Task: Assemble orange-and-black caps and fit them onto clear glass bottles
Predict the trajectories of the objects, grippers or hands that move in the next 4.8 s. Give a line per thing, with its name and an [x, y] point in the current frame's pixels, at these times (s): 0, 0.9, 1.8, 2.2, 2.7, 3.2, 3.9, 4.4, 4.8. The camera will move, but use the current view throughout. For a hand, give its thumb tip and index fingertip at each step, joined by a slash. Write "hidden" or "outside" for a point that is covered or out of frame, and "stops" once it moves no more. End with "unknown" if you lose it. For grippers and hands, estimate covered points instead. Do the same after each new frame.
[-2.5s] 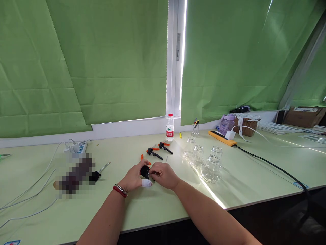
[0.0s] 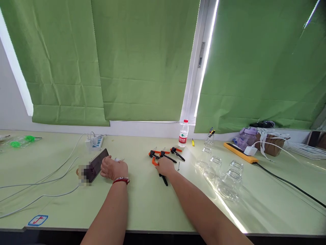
black cap body with metal spout: hidden [149, 164] [158, 167] [162, 169] [160, 169] [155, 165] [156, 167] [158, 170] [163, 175]
orange lever handle: [155, 163] [177, 157] [170, 164] [167, 166] [165, 166] [161, 161] [163, 163] [165, 167] [170, 172]
thin metal screw: [179, 166] [179, 166] [179, 166] [179, 166] [179, 166] hidden hidden [184, 160] [164, 163]
left hand: [117, 160]/[112, 155] [153, 165]/[153, 161] [163, 170]/[162, 163] [167, 174]/[165, 163] [159, 161]/[164, 162] [154, 158]/[157, 159] [156, 159]/[159, 161] [159, 164]/[163, 162] [165, 167]/[168, 167]
right hand: [156, 166]/[159, 168] [179, 159]/[177, 162] [173, 167]/[172, 171] [172, 167]/[170, 173] [170, 168]/[169, 173] [185, 171]/[179, 170] [186, 172]/[183, 173] [188, 152]/[187, 153] [165, 157]/[167, 156]

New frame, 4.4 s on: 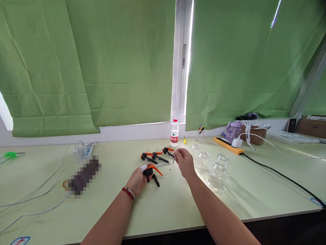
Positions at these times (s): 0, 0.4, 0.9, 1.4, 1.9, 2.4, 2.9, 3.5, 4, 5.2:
black cap body with metal spout: [148, 172] [153, 176] [152, 176] [151, 175] [152, 177] [144, 170] [143, 170] [143, 167] [143, 167] [150, 165]
orange lever handle: [155, 168] [159, 173] [155, 171] [151, 171] [151, 166] [150, 161] [149, 161] [148, 161] [148, 161] hidden
black plastic tube: [156, 180] [156, 180] [156, 180] [156, 180] [156, 180] [156, 180] [156, 175] [156, 173] [156, 173] [161, 177]
thin metal screw: [174, 159] [155, 164] [152, 166] hidden hidden hidden hidden hidden hidden hidden
left hand: [149, 166]/[153, 164] [154, 168]/[158, 168] [154, 167]/[157, 170] [152, 164]/[156, 169] [159, 175]/[158, 170] [148, 164]/[147, 166] [146, 165]/[146, 166] [150, 173]/[147, 167] [151, 171]/[146, 166] [159, 183]/[147, 153]
right hand: [176, 151]/[176, 152] [154, 158]/[156, 157] [150, 162]/[151, 161] [151, 177]/[147, 174] [154, 178]/[147, 179] [159, 167]/[161, 170] [157, 177]/[157, 177] [157, 176]/[156, 177] [157, 176]/[156, 176] [155, 173]/[156, 176]

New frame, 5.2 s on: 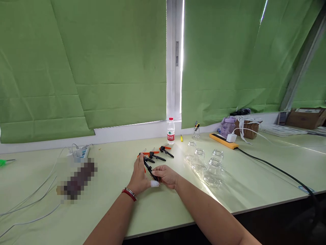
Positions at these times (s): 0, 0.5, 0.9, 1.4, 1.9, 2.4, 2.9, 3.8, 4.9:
black cap body with metal spout: [147, 165] [148, 167] [148, 167] [148, 173] [150, 178] stops
small metal nut: hidden hidden hidden [167, 167] [161, 168] [153, 170] hidden hidden hidden
left hand: [156, 182]/[143, 153] [156, 180]/[149, 154] [157, 181]/[149, 154] [150, 176]/[150, 158] [152, 178]/[155, 165] [153, 172]/[157, 168] [154, 172]/[157, 168] [155, 169]/[157, 170] [152, 170]/[156, 169]
right hand: [151, 173]/[153, 175] [151, 173]/[154, 176] [152, 173]/[154, 178] [168, 168]/[166, 166] [165, 168]/[164, 168] [153, 174]/[152, 172] [152, 176]/[150, 174] [152, 176]/[151, 174] [153, 177]/[154, 172]

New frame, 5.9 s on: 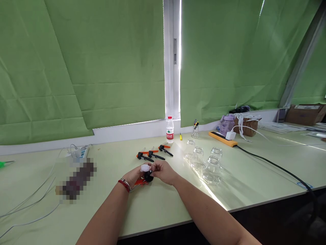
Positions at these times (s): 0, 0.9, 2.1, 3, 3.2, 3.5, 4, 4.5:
black cap body with metal spout: [148, 176] [148, 177] [145, 174] [145, 174] [145, 174] [144, 172] [138, 167] [141, 168]
orange lever handle: [140, 182] [139, 183] [147, 167] [148, 168] [148, 168] [147, 166] [142, 161] [145, 161]
black plastic tube: hidden hidden [155, 172] [160, 175] [161, 175] [159, 173] [154, 164] [157, 166]
clear glass bottle: [211, 171] [211, 171] [211, 171] [209, 171] [209, 171] [199, 167] [167, 159] [168, 165]
left hand: [150, 169]/[155, 168] [151, 168]/[154, 170] [150, 178]/[148, 165] [147, 181]/[148, 167] [147, 181]/[148, 169] [147, 180]/[148, 169] [143, 173]/[142, 163] [146, 174]/[145, 163]

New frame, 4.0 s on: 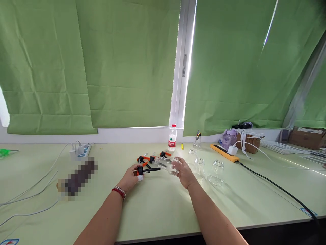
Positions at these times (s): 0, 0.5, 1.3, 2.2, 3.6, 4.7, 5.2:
black cap body with metal spout: [140, 170] [142, 171] [147, 176] [145, 175] stops
orange lever handle: [144, 165] [147, 165] [152, 169] stops
black plastic tube: [155, 169] [159, 171] [163, 175] stops
clear glass bottle: [169, 165] [169, 172] [163, 176] stops
left hand: [144, 177]/[143, 167] [147, 178]/[146, 168] [154, 183]/[152, 173] [154, 181]/[153, 172] [153, 183]/[153, 173] [152, 180]/[151, 172] [152, 180]/[152, 171]
right hand: [174, 161]/[175, 158] [173, 163]/[172, 164] [168, 165]/[168, 168] [169, 171]/[166, 165] [172, 164]/[166, 178] [170, 166]/[168, 180] [170, 165]/[166, 178]

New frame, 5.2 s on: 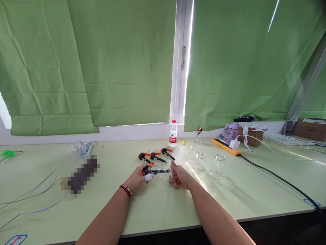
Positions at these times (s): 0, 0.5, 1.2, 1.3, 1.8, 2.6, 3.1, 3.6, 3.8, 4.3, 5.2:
right hand: [171, 161]/[167, 173] [171, 161]/[166, 170] [170, 162]/[166, 167] [169, 166]/[166, 161] [169, 165]/[166, 162] [169, 164]/[165, 166] [168, 167]/[165, 162] [168, 166]/[165, 163] [170, 161]/[165, 167] [169, 162]/[164, 166] [168, 164]/[164, 165]

